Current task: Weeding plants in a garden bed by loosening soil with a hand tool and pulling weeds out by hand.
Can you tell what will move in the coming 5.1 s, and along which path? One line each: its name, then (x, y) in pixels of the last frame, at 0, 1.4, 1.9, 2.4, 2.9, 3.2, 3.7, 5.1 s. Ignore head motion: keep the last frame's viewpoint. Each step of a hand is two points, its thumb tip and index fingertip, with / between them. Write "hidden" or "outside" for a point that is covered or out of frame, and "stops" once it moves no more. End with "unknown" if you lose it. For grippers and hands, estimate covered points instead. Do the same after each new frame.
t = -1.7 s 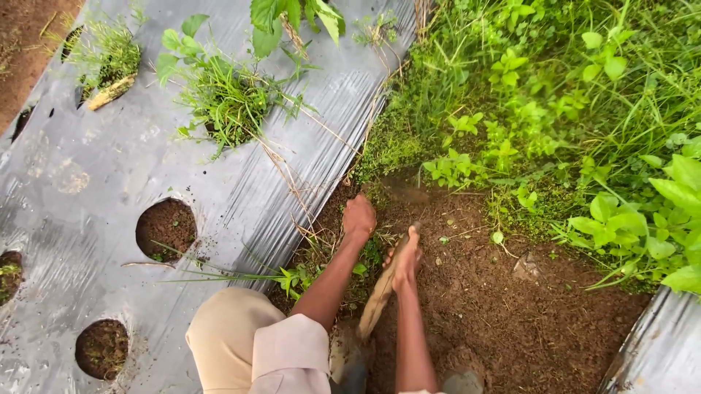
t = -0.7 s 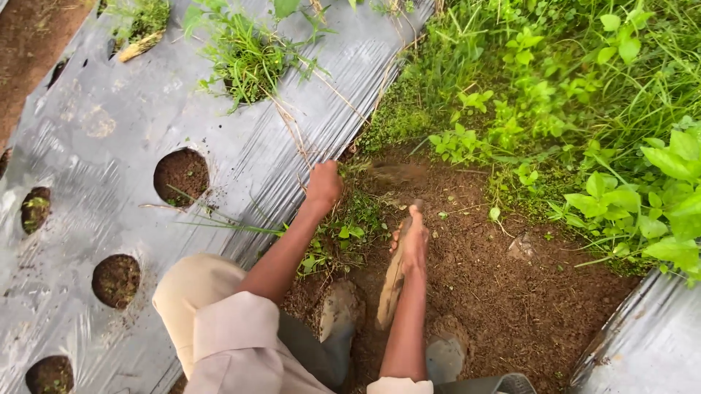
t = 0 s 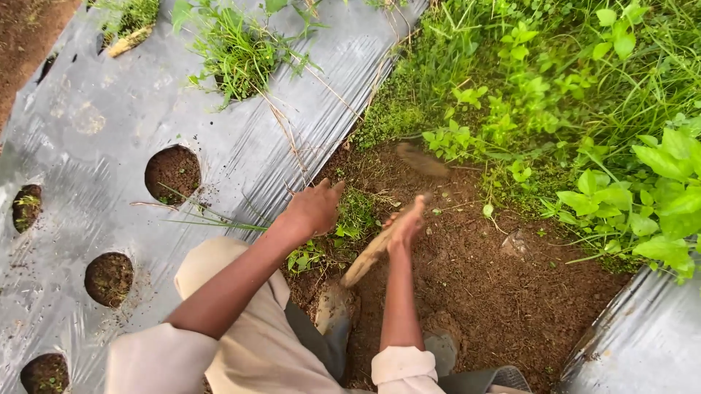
wooden-handled hand hoe: (386, 238) (380, 229) (371, 246) (375, 247) (401, 239) (373, 255) (360, 264) (366, 265)
loose bunch of leafy weeds: (340, 224) (334, 219) (331, 218) (330, 225) (330, 225) (337, 222) (343, 224) (349, 199)
left hand: (321, 212)/(343, 188) (340, 214)/(335, 210) (331, 197)/(334, 192) (344, 184)/(339, 157) (316, 192)/(325, 188) (340, 192)/(350, 182) (360, 203)/(362, 176) (351, 201)/(322, 191)
right hand: (420, 196)/(401, 209) (402, 188)/(385, 203) (383, 200)/(370, 219) (374, 210)/(369, 232) (417, 195)/(403, 208) (391, 213)/(376, 228) (382, 227)/(366, 242) (389, 227)/(375, 242)

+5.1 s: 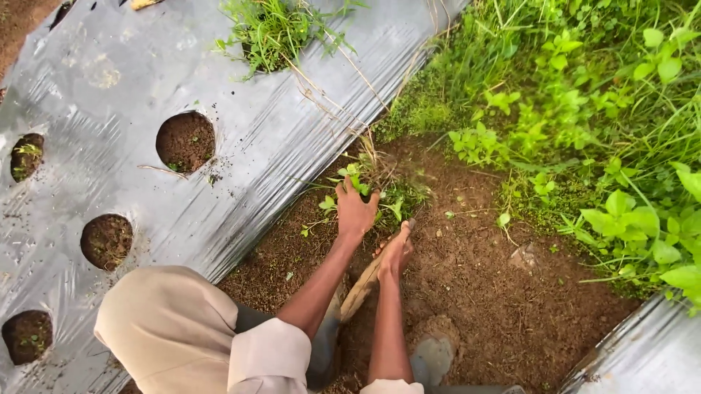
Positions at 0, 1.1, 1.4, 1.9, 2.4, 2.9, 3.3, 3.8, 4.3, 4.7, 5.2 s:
wooden-handled hand hoe: (380, 260) (436, 261) (438, 260) (421, 269) (405, 252) (386, 231) stops
loose bunch of leafy weeds: (370, 192) (375, 205) (365, 209) stops
small grass tuft: hidden hidden hidden hidden hidden hidden hidden hidden (278, 30) (281, 28) (298, 36)
left hand: (375, 194)/(346, 180) (422, 186)/(412, 190) (385, 194)/(379, 186) (345, 162)/(347, 164) (359, 164)/(355, 158) (302, 81)/(305, 76) (263, 70)/(251, 62) (254, 56)/(261, 61) (251, 59)/(254, 54) (270, 74)/(266, 66) (276, 73)/(273, 73)
right hand: (410, 225)/(393, 238) (441, 227)/(427, 242) (444, 229)/(430, 244) (408, 232)/(406, 251) (378, 220)/(389, 245) (382, 205)/(397, 205) (319, 110)/(321, 104) (261, 65)/(263, 42) (264, 51)/(271, 66) (264, 45)/(279, 58) (289, 56)/(295, 65)

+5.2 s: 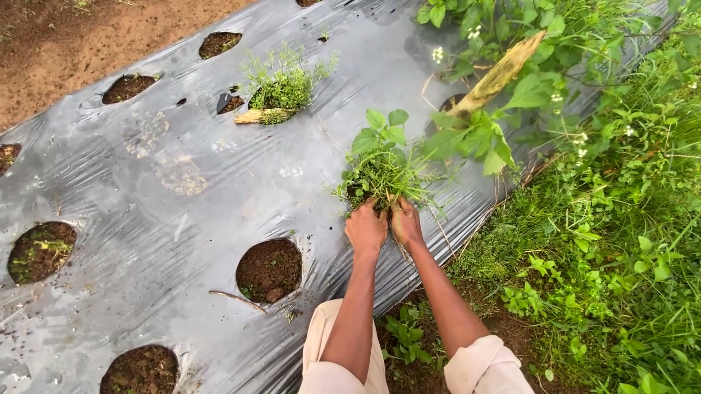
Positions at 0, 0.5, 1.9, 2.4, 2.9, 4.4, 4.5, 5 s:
small grass tuft: (403, 184) (402, 182) (407, 191) (425, 300) hidden hidden hidden hidden
left hand: (383, 214)/(375, 210) (379, 214)/(376, 208) (381, 208)/(380, 206) (382, 204)/(376, 202) (376, 198)/(372, 198) (388, 201)/(383, 200) stops
right hand: (394, 200)/(390, 204) (390, 206)/(389, 210) (398, 215)/(389, 216) (431, 307)/(425, 322) (414, 297)/(416, 290) (398, 204)/(394, 210) (397, 207)/(395, 212) (393, 206)/(391, 212)

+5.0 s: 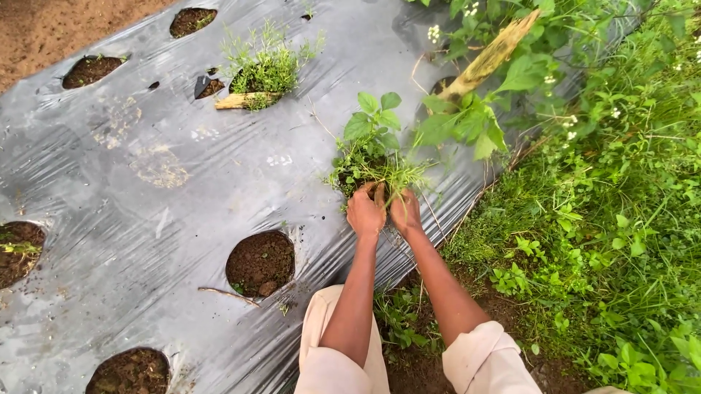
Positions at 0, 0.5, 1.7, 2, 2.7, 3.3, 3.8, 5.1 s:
long-bladed grass tuft: (403, 175) (407, 177) (412, 176) (421, 177) (418, 173) (451, 175) (428, 295) hidden
left hand: (382, 188)/(379, 187) (386, 194)/(387, 188) (377, 194)/(383, 199) (380, 189)/(384, 186) (389, 197)/(385, 198) (379, 204)/(376, 204) (366, 203)/(358, 193) (383, 193)/(381, 184)
right hand: (387, 192)/(384, 197) (392, 185)/(394, 197) (409, 194)/(407, 200) (416, 192)/(404, 210) (414, 188)/(403, 205) (440, 188)/(424, 209) (431, 305)/(427, 304) (398, 194)/(397, 197)

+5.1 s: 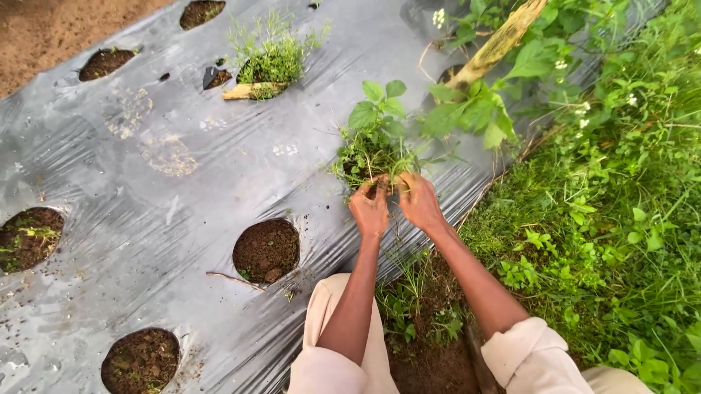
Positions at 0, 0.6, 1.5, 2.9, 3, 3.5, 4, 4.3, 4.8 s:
thin-stemmed weed with roots: (403, 166) (429, 190) (451, 206) hidden hidden hidden hidden hidden hidden
small weed with soil clump: hidden hidden hidden hidden hidden (416, 160) (417, 168) (415, 170) (419, 175)
left hand: (383, 183)/(382, 174) (426, 233)/(431, 213) (443, 250)/(446, 259) (399, 198)/(404, 166) (398, 191)/(396, 159) (386, 191)/(389, 166) (403, 184)/(400, 171) (404, 187)/(404, 178) (407, 189)/(407, 180)
right hand: (400, 185)/(399, 188) (450, 209)/(446, 226) (471, 232)/(459, 241) (407, 184)/(405, 166) (397, 180)/(397, 160) (404, 184)/(404, 176) (413, 183)/(410, 189) (411, 189)/(413, 189) (416, 190)/(412, 195)

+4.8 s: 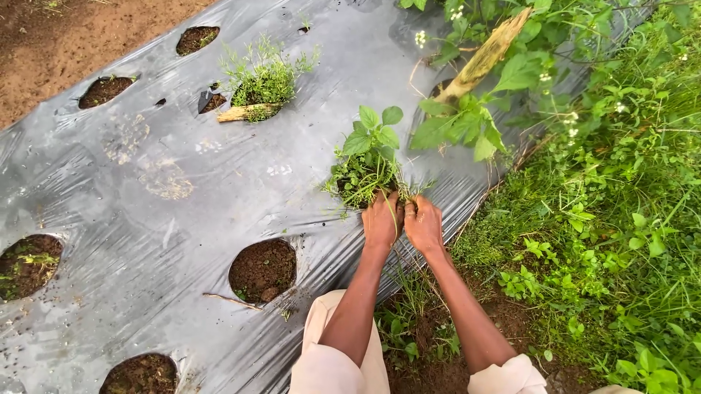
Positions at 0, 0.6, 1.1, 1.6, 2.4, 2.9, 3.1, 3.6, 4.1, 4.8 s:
small weed with soil clump: (411, 192) (411, 196) (427, 221) hidden hidden hidden hidden hidden hidden hidden
fine grass tuft: hidden hidden hidden hidden (376, 173) (400, 173) (402, 174) (399, 171) (395, 172) (396, 176)
left hand: (400, 205)/(400, 196) (389, 210)/(392, 198) (387, 211)/(389, 200) (378, 201)/(368, 193) (369, 192)/(366, 192) (380, 196)/(384, 180) (382, 200)/(388, 186) (377, 200)/(389, 187) (374, 200)/(385, 188) (371, 203)/(381, 187)
right hand: (408, 207)/(405, 212) (409, 209)/(402, 219) (432, 243)/(425, 252) (417, 294)/(412, 283) (378, 194)/(377, 198) (392, 191)/(389, 197) (394, 189)/(398, 187) (394, 190)/(397, 189) (392, 193)/(390, 196) (392, 193)/(390, 195)

